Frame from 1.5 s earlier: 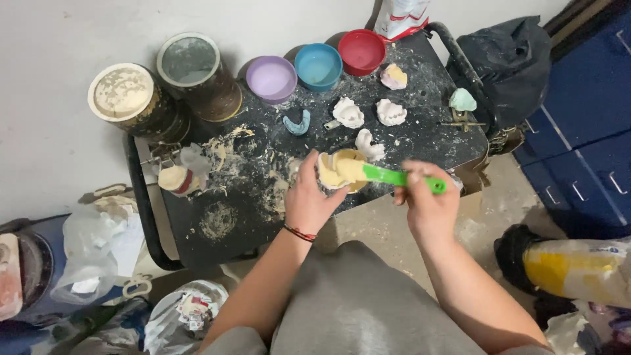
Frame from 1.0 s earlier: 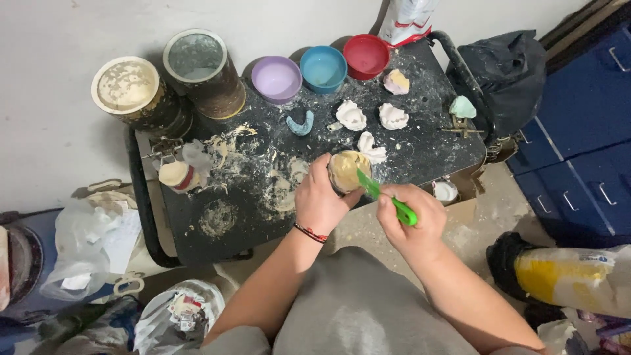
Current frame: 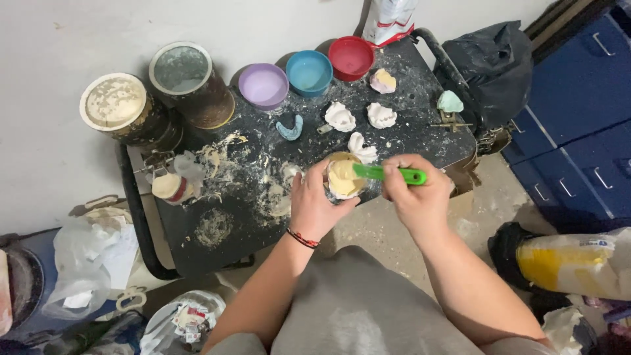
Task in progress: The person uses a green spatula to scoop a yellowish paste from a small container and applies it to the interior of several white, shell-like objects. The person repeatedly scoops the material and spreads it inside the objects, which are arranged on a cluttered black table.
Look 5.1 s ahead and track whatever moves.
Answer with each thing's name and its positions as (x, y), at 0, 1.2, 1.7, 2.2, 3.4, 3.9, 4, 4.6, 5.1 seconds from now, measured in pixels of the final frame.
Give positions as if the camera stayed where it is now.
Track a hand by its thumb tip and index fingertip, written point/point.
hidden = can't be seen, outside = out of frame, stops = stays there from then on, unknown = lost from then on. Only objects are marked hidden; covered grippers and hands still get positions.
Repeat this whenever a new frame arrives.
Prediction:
green spatula: (381, 174) (400, 185) (401, 184) (365, 177) (366, 174) (365, 174) (365, 174) (372, 164) (370, 150)
white U-shaped dental impression: (341, 180) (343, 181) (342, 180) (331, 186) (331, 187) (330, 187) (329, 187) (330, 182) (328, 176)
left hand: (354, 201)/(326, 160) (353, 204)/(330, 160) (352, 200)/(330, 159) (337, 202)/(314, 168) (337, 204)/(314, 170) (337, 204)/(314, 171) (338, 204)/(314, 171) (336, 204)/(322, 162) (326, 195)/(336, 152)
right hand: (387, 165)/(388, 170) (406, 185)/(401, 181) (408, 188)/(407, 181) (364, 175)/(365, 171) (365, 169)/(368, 166) (366, 169)/(369, 165) (366, 168)/(369, 165) (371, 166)/(374, 159) (367, 155)/(368, 145)

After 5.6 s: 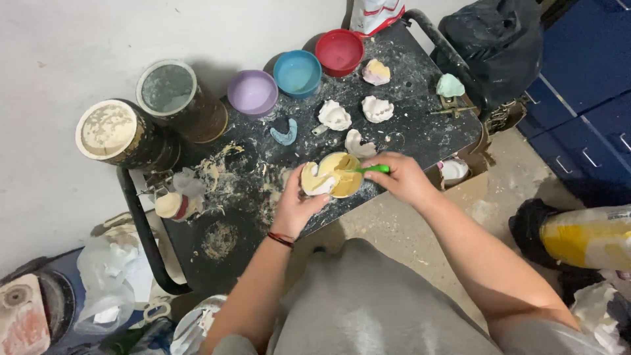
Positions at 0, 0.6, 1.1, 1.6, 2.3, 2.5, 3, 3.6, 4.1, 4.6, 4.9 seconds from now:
green spatula: (365, 170) (369, 183) (386, 198) (394, 201) (398, 195) (404, 195) (411, 182) (413, 182) (400, 193) (401, 186) (399, 188)
white U-shaped dental impression: (315, 180) (303, 181) (323, 185) (328, 184) (333, 184) (332, 186) (333, 189) (339, 192) stops
left hand: (328, 195)/(304, 164) (319, 192)/(292, 167) (336, 205)/(309, 162) (341, 203)/(312, 161) (343, 204)/(316, 159) (344, 206)/(317, 159) (344, 212)/(319, 161) (353, 219)/(329, 163) (357, 216)/(333, 162) stops
right hand: (361, 175)/(361, 166) (384, 177)/(377, 177) (389, 212)/(391, 201) (399, 213)/(398, 204) (406, 206)/(408, 195) (413, 204)/(414, 193) (435, 189)/(433, 178) (437, 186)/(433, 178) (406, 200)/(404, 190) (408, 195)/(410, 183) (409, 196)/(412, 186)

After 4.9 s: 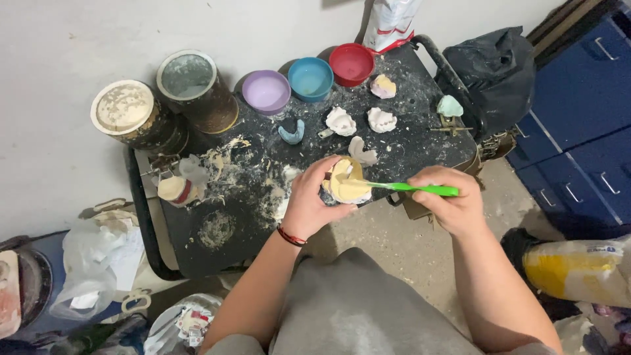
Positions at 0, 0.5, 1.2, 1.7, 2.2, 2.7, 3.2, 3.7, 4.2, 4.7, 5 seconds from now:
green spatula: (400, 186) (413, 180) (359, 187) (369, 187) (377, 195) (379, 179) (389, 165) (398, 165) (401, 165) (397, 176) (405, 176)
white U-shaped dental impression: (347, 185) (342, 181) (310, 178) (307, 179) (330, 181) (339, 177) (347, 179) (350, 183) stops
left hand: (356, 208)/(338, 156) (351, 204)/(332, 154) (320, 193)/(298, 167) (319, 191)/(292, 168) (345, 194)/(316, 158) (353, 198)/(324, 157) (356, 200)/(330, 157) (359, 204)/(335, 158) stops
right hand: (409, 195)/(413, 185) (428, 184)/(429, 179) (361, 191)/(362, 186) (386, 186)/(380, 185) (380, 199)/(384, 192) (387, 175)/(388, 175) (400, 161)/(403, 162) (413, 159)/(414, 158) (417, 160)/(417, 161) (411, 175)/(414, 176) (419, 177)/(421, 176)

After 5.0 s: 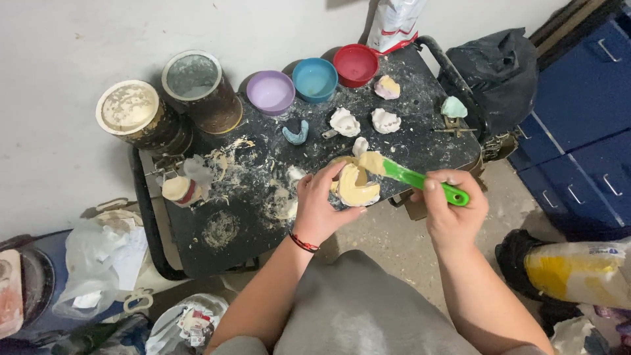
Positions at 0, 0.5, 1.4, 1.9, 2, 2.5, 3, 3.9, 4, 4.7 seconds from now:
green spatula: (412, 177) (398, 177) (367, 186) (372, 191) (372, 191) (372, 191) (372, 191) (357, 193) (350, 184) (395, 168)
small mixing cup of yellow paste: (348, 168) (348, 168) (348, 168) (348, 168) (348, 168) (348, 168) (348, 168) (344, 180) (348, 182) (372, 167)
white U-shaped dental impression: (357, 187) (358, 188) (346, 133) (422, 104) stops
left hand: (367, 209)/(344, 160) (366, 209)/(344, 165) (348, 157)/(337, 110) (423, 118)/(417, 86) (424, 118)/(417, 85) (419, 109)/(425, 62) (325, 153)/(324, 152) (328, 160)/(342, 158) (337, 155)/(353, 157) (352, 147)/(367, 138)
right hand: (427, 179)/(429, 178) (401, 178)/(406, 178) (365, 187)/(383, 177) (465, 205)/(478, 191) (477, 203)/(489, 190) (465, 188)/(471, 181) (374, 196)/(384, 174) (376, 199)/(375, 190) (369, 186)/(367, 183) (420, 172)/(399, 163)

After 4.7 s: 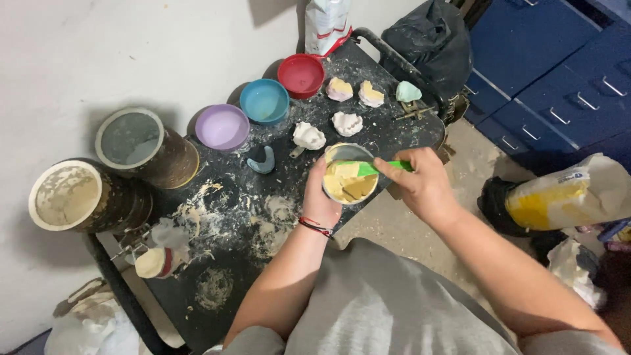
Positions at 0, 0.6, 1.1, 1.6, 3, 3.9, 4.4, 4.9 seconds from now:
green spatula: (373, 169) (370, 173) (362, 149) (371, 156) (358, 187) (376, 186) (398, 181) (404, 180)
small mixing cup of yellow paste: (350, 174) (348, 172) (355, 173) (354, 171) (337, 165) (338, 194) stops
left hand: (323, 159)/(335, 145) (324, 158)/(331, 143) (312, 159)/(339, 144) (340, 161)/(341, 146) (308, 159)/(314, 146) (311, 190)/(320, 174) (354, 140)/(329, 121) (353, 129)/(338, 107)
right hand: (398, 165)/(375, 163) (394, 180)/(390, 180) (384, 165)/(381, 150) (398, 148)/(394, 146) (375, 192)/(373, 201) (394, 193)/(397, 206) (414, 187)/(416, 204) (421, 190)/(419, 200)

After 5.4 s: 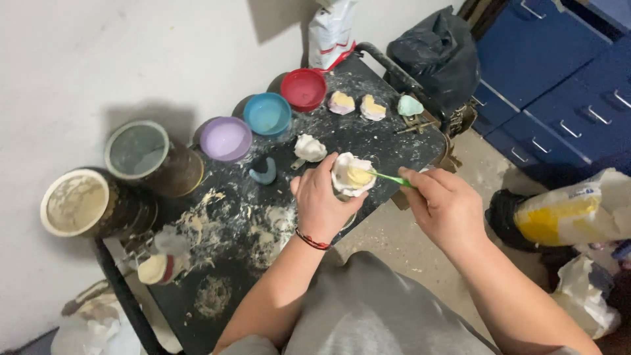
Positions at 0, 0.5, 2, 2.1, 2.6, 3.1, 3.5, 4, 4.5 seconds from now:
green spatula: (388, 177) (373, 190) (341, 201) (341, 206) (341, 195) (344, 192) stops
white rounded dental impression: (352, 175) (344, 186) (278, 225) (281, 229) (321, 227) stops
left hand: (364, 195)/(335, 154) (352, 209)/(326, 168) (295, 237)/(259, 212) (298, 242)/(261, 215) (334, 242)/(303, 213) stops
right hand: (407, 186)/(406, 174) (395, 197)/(392, 188) (334, 210)/(331, 202) (335, 215)/(332, 208) (339, 198)/(337, 193) (340, 194)/(340, 190) (342, 191)/(342, 187) stops

